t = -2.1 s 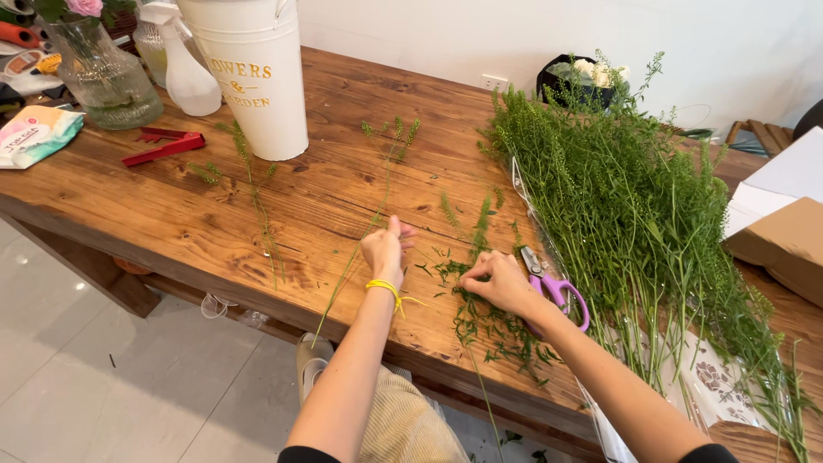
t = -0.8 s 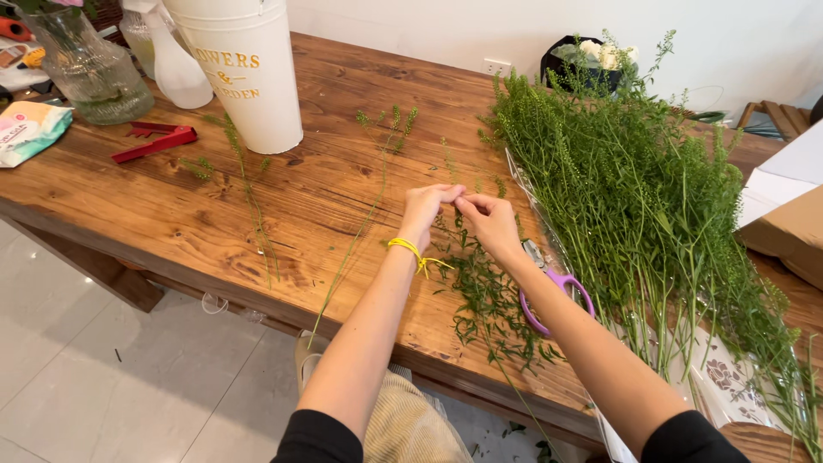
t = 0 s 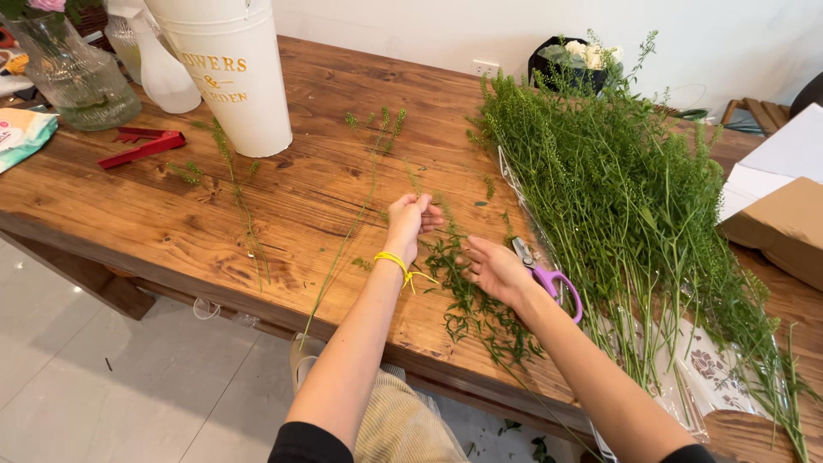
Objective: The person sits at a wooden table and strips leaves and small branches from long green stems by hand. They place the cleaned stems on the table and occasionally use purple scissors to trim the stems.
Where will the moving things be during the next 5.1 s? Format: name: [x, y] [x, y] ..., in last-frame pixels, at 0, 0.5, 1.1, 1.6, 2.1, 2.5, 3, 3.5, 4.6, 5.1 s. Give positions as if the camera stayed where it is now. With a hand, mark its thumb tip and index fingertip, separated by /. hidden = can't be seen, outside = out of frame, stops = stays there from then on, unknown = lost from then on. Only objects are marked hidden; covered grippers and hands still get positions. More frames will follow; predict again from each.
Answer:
thin branching green stem: [453, 261] [461, 249] [451, 249] [457, 250] [461, 260] [453, 260] [460, 261] [460, 252] [462, 255] [481, 246]
left hand: [427, 196]/[432, 198] [461, 213]/[446, 214] [441, 195]/[450, 208] [423, 181]/[435, 199] [403, 154]/[379, 161] [442, 217]/[431, 216] [431, 193]/[409, 180] [451, 184]/[435, 186] [452, 194]/[451, 205] [484, 232]/[479, 243]
right hand: [468, 239]/[465, 237] [469, 226]/[462, 228] [448, 236]/[448, 243] [476, 237]/[470, 247] [463, 272]/[457, 278] [457, 268]/[452, 273] [464, 269]/[459, 275] [466, 265]/[461, 270] [465, 272]/[458, 274] [477, 245]/[466, 254]

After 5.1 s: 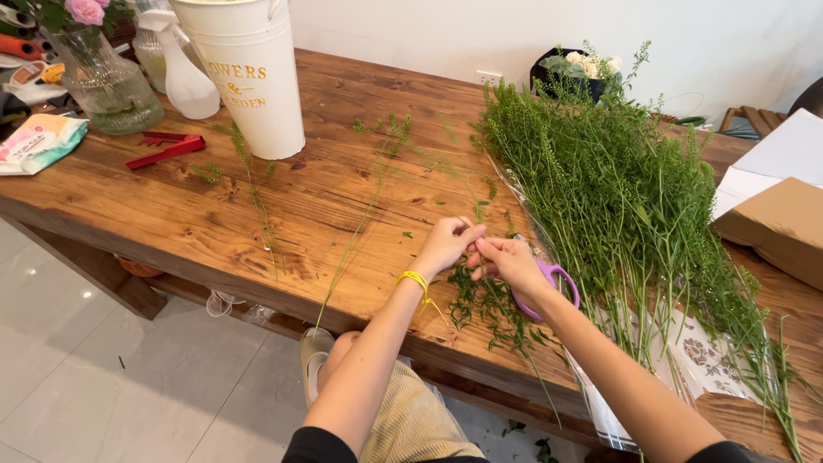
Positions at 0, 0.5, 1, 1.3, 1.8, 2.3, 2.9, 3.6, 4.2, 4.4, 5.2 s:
thin branching green stem: [484, 242] [486, 242] [468, 248] [463, 243] [463, 246] [460, 252] [489, 239] [498, 236] [482, 222] [382, 193] [351, 211]
left hand: [486, 228]/[481, 238] [422, 207]/[425, 211] [462, 197]/[466, 213] [463, 219]/[464, 226] [472, 230]/[471, 235] [441, 217]/[450, 227] [451, 214]/[457, 221] [451, 217]/[458, 237] [477, 234]/[476, 231] [407, 215]/[408, 211] [342, 227]/[343, 227]
right hand: [479, 241]/[469, 249] [494, 234]/[483, 240] [477, 250]/[466, 261] [482, 242]/[460, 258] [462, 238]/[457, 247] [466, 260]/[468, 260] [496, 232]/[507, 222] [501, 229]/[504, 222] [488, 207]/[484, 208] [445, 230]/[445, 224] [486, 251]/[481, 242]

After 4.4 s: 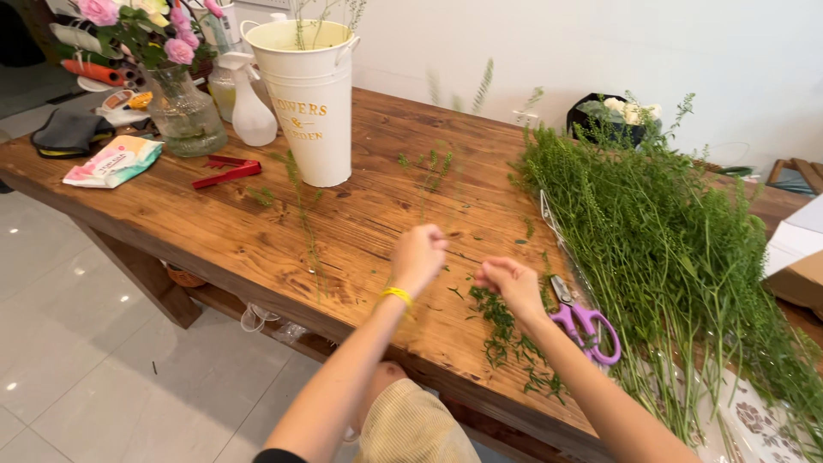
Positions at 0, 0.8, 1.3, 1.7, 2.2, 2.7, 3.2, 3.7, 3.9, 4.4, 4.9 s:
thin branching green stem: [423, 225] [392, 240] [401, 232] stops
thin green stem with sparse sprigs: hidden hidden hidden hidden [596, 270] [512, 277] [496, 281] [449, 269] [510, 286] [496, 313] [496, 291]
left hand: [448, 249]/[448, 244] [382, 255]/[382, 255] [454, 265]/[457, 266] [470, 269]/[473, 269] [507, 261]/[504, 258] [510, 243]/[511, 250] [480, 248]/[486, 258] [449, 234]/[457, 243] [514, 269]/[522, 274] [510, 310]/[511, 316] [499, 298]/[484, 286]
right hand: [484, 266]/[483, 259] [522, 290]/[517, 280] [614, 320]/[619, 318] [619, 303]/[618, 298] [596, 254]/[589, 249] [516, 248]/[499, 259] [500, 281]/[497, 295] [560, 287]/[558, 283] [522, 258]/[513, 263] [486, 296]/[494, 262] [479, 274]/[470, 275]

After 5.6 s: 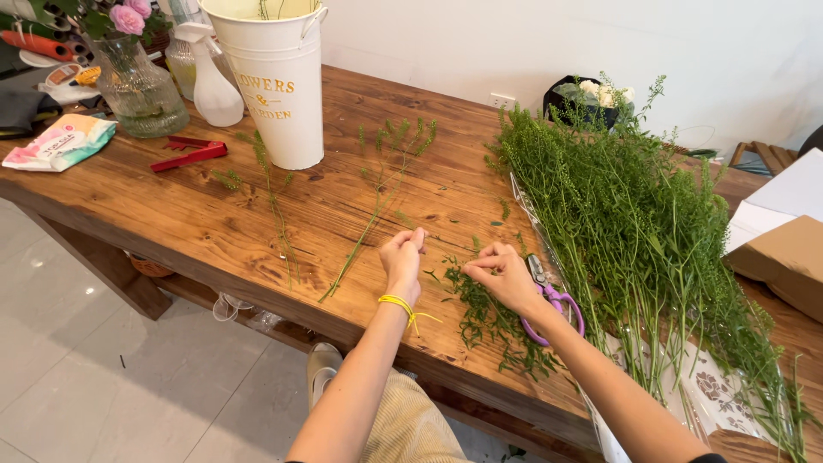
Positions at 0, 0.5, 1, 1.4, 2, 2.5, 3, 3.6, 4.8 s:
thin green stem with sparse sprigs: [465, 270] [461, 284] [459, 282] [464, 278] [465, 273] [470, 267] [469, 272] [479, 261] [488, 268]
left hand: [423, 232]/[427, 233] [461, 236]/[461, 246] [468, 245]/[466, 247] [468, 241]/[465, 251] [440, 223]/[441, 227] [461, 237]/[465, 244] [446, 241]/[448, 245] [437, 220]/[414, 211] [429, 214]/[426, 228]
right hand: [468, 269]/[464, 266] [462, 290]/[455, 277] [478, 245]/[468, 255] [466, 253]/[462, 255] [479, 265]/[471, 267] [491, 253]/[477, 255] [469, 263]/[461, 270] [479, 261]/[472, 255] [490, 272]/[482, 267]

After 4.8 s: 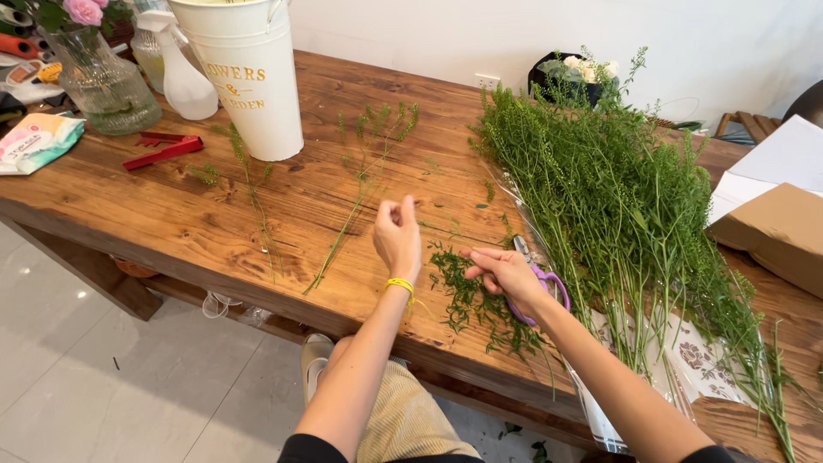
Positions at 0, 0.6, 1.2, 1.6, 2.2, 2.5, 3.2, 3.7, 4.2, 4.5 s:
thin green stem with sparse sprigs: [471, 251] [475, 251] [504, 248] [430, 231] [231, 206] [239, 218] stops
long bushy green stem: hidden hidden hidden hidden hidden hidden hidden [591, 242] [573, 249] [576, 248]
left hand: [409, 200]/[408, 214] [439, 204]/[435, 227] [482, 256]/[474, 267] [442, 224]/[441, 237] [254, 234]/[260, 243] [261, 233]/[245, 227] [452, 256]/[452, 240] [441, 258]/[446, 247] [556, 239]/[545, 224] [562, 223]/[566, 228]
right hand: [474, 255]/[466, 250] [476, 256]/[468, 252] [508, 218]/[497, 211] [442, 216]/[428, 221] [389, 276]/[381, 274] [389, 275]/[382, 273] [561, 253]/[566, 247] [592, 215]/[580, 237] [593, 237]/[588, 253] [588, 258]/[585, 274]

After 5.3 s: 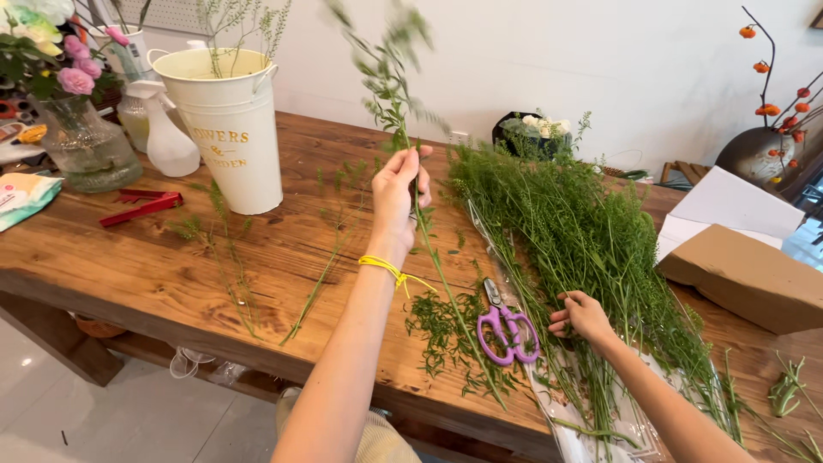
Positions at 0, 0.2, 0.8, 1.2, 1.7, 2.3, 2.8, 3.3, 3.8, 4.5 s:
long bushy green stem: [417, 199] [427, 179] [475, 254] [463, 252] [447, 255] [391, 245] [424, 246] [482, 276] [485, 274] [483, 285]
left hand: [418, 155]/[433, 153] [438, 187]/[451, 191] [484, 249]/[490, 257] [443, 215]/[439, 231] [430, 223]/[436, 232] [337, 206]/[344, 212] [421, 230]/[424, 244] [484, 264]/[487, 280] [464, 255]/[464, 248] [429, 218]/[427, 222]
right hand: [571, 300]/[562, 298] [548, 300]/[559, 283] [489, 257]/[471, 271] [474, 265]/[459, 262] [459, 263]/[456, 283] [502, 301]/[507, 323] [511, 266]/[505, 265] [508, 287]/[496, 287] [505, 304]/[494, 301] [517, 324]/[510, 340]

